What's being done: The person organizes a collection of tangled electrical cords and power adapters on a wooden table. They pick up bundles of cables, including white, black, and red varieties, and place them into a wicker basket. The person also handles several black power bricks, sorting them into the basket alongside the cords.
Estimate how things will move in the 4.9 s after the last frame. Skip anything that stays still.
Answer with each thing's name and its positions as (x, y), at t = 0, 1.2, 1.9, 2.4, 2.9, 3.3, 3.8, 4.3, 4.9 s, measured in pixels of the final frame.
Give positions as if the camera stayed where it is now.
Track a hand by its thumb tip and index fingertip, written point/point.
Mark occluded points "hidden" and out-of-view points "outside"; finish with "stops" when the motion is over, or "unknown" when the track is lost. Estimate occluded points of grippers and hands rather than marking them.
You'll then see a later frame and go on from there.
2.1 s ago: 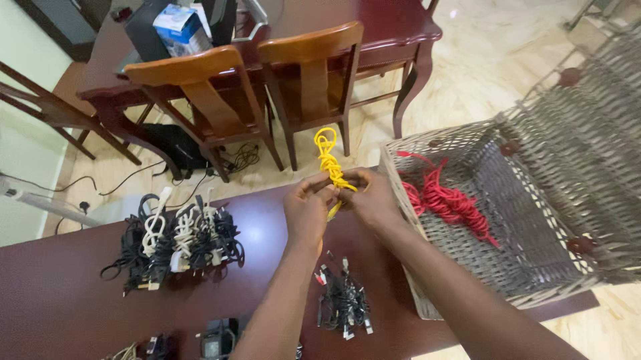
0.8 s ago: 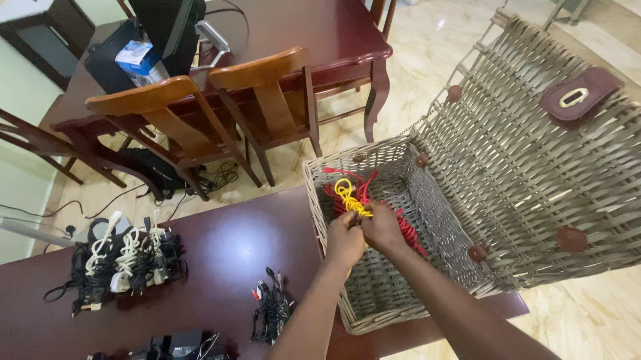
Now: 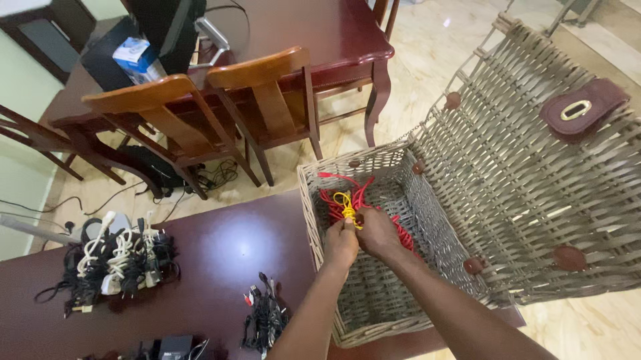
yellow cable bundle: (348, 210) hidden (349, 224) stops
white power cord, loosely knotted: (92, 246) (92, 246) (92, 246) (92, 246) (92, 246) (92, 246) (90, 251) (104, 256) (111, 252)
black power cord bundle: hidden hidden hidden hidden (118, 257) (118, 257) (110, 254) (133, 251) (140, 251)
left hand: (348, 219)/(353, 223) (263, 232)/(269, 217) (93, 283)/(99, 265) (74, 289)/(77, 282) (99, 272)/(103, 266) (106, 271)/(113, 265) (89, 262)/(92, 257) (100, 267)/(99, 264) (111, 261)/(111, 270)
right hand: (353, 227)/(360, 222) (254, 223)/(258, 209) (84, 280)/(101, 258) (80, 282)/(94, 277) (120, 271)/(133, 263) (117, 264)/(127, 268) (102, 259)/(116, 259) (125, 249)/(138, 247) (131, 255)/(146, 248)

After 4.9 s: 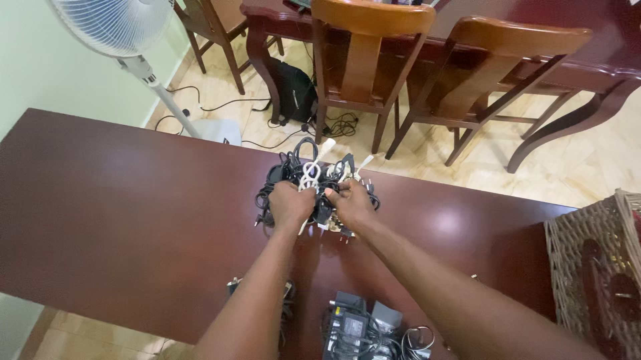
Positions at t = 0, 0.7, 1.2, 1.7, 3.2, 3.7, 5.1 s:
white power cord, loosely knotted: (309, 180) (337, 182) (531, 213) outside outside outside outside
black power cord bundle: (333, 190) (362, 187) (540, 202) outside outside outside outside
left hand: (311, 190)/(303, 198) (336, 178)/(316, 176) (499, 203)/(494, 203) outside outside outside outside
right hand: (328, 192)/(336, 189) (364, 175)/(357, 170) (548, 194)/(512, 187) outside outside outside outside

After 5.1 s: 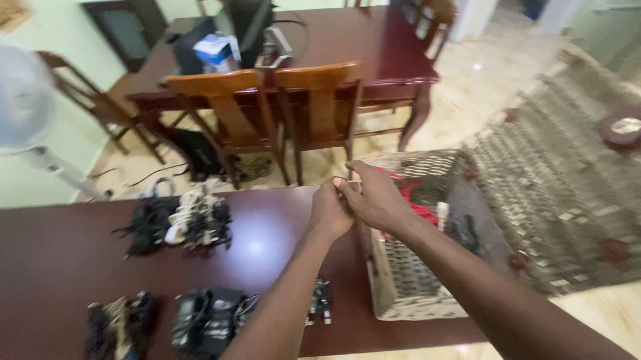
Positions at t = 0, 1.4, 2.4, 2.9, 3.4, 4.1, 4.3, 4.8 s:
thick white power cord bundle: (182, 215) (182, 215) (188, 212) (183, 207) (192, 191) (260, 152) (303, 148) (407, 184)
black coiled power cord: (199, 222) (199, 222) (203, 215) (205, 212) (205, 199) (288, 163) (334, 161) (446, 193)
left hand: (361, 194)/(356, 189) (185, 225)/(182, 221) (195, 227)/(188, 225) (190, 220)/(184, 222) (202, 208)/(198, 206) (279, 180)/(275, 168) (324, 181)/(314, 166) (419, 219)/(407, 195)
right hand: (335, 181)/(347, 160) (215, 227)/(225, 216) (208, 228)/(221, 224) (214, 218)/(222, 217) (220, 200)/(222, 195) (295, 164)/(298, 161) (338, 161)/(343, 157) (433, 202)/(435, 195)

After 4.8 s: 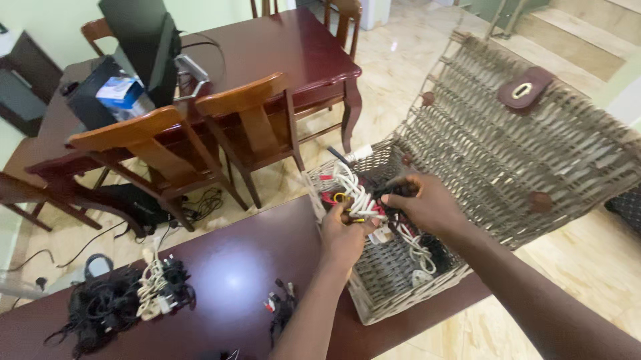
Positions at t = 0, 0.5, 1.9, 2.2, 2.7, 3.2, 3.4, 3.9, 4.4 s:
thick white power cord bundle: (356, 193) (387, 218) (399, 231) (400, 229) (401, 245) stops
black coiled power cord: (394, 193) (419, 222) (424, 223) (425, 219) (424, 239) stops
left hand: (377, 221)/(360, 200) (401, 245)/(386, 229) (404, 251)/(397, 245) (403, 249)/(402, 247) (377, 215)/(371, 205) (324, 204)/(324, 204) (294, 211)/(291, 212) (205, 246)/(213, 244) (131, 271)/(139, 266)
right hand: (385, 202)/(386, 194) (413, 229)/(419, 221) (423, 251)/(423, 240) (422, 243)/(423, 238) (390, 203)/(389, 193) (322, 200)/(323, 197) (283, 212)/(283, 201) (183, 259)/(190, 249) (126, 273)/(142, 261)

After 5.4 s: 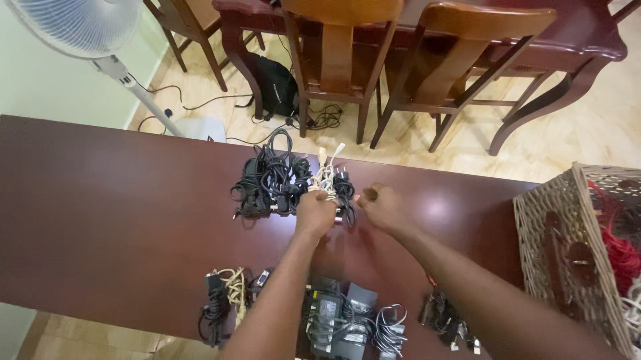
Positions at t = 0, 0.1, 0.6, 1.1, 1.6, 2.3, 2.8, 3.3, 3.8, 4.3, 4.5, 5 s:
thin white cable bundle: (329, 180) (328, 181) (328, 183) (335, 187) (338, 188) (401, 163) (617, 194) outside outside outside outside outside
black cord with two-pin plug: (345, 193) (345, 193) (344, 198) (348, 200) (354, 201) (429, 186) outside outside outside outside outside outside
left hand: (336, 203)/(329, 202) (339, 199)/(328, 191) (338, 202)/(329, 200) (340, 209)/(328, 200) (345, 207)/(331, 193) (382, 179)/(389, 175) (548, 214)/(556, 201) outside outside outside (640, 324)/(638, 323) (634, 314)/(610, 290)
right hand: (358, 199)/(367, 192) (353, 197)/(365, 189) (347, 197)/(351, 207) (345, 200)/(347, 207) (350, 201)/(354, 206) (412, 177)/(413, 177) (607, 213)/(594, 205) outside outside outside outside outside

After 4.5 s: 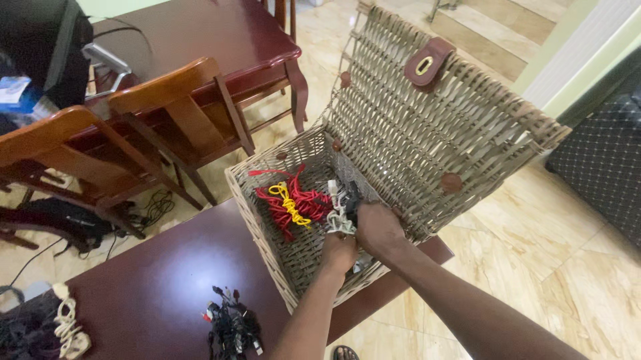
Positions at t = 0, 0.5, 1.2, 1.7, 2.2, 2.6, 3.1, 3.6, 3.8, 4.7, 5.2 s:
thin white cable bundle: (339, 214) (342, 215) (339, 230) (339, 230) (339, 230) (339, 230) (339, 230) hidden hidden hidden hidden
black cord with two-pin plug: (352, 203) (354, 205) hidden hidden hidden (317, 261) hidden hidden hidden hidden hidden
cream power cord bundle: (68, 324) (68, 324) (68, 324) (68, 324) (68, 324) (68, 324) (68, 324) (68, 324) (68, 324) (107, 316) (125, 315)
small black cord bundle: (44, 330) (44, 330) (44, 330) (44, 330) (44, 330) (44, 330) (44, 330) (44, 330) (44, 330) (59, 325) (85, 325)
left hand: (352, 238)/(357, 236) (348, 234)/(337, 226) (338, 228)/(333, 215) (293, 199)/(306, 196) (203, 225)/(210, 212) (116, 274)/(122, 262) (41, 321)/(47, 307) (48, 325)/(53, 317) (63, 321)/(68, 312) (91, 312)/(85, 313) (109, 318)/(104, 320)
right hand: (366, 224)/(366, 218) (365, 227)/(365, 220) (348, 207)/(356, 202) (287, 192)/(295, 182) (190, 224)/(199, 199) (93, 280)/(105, 250) (4, 331)/(47, 308) (48, 316)/(75, 299) (71, 314)/(97, 299) (108, 322)/(125, 309) (123, 322)/(134, 316)

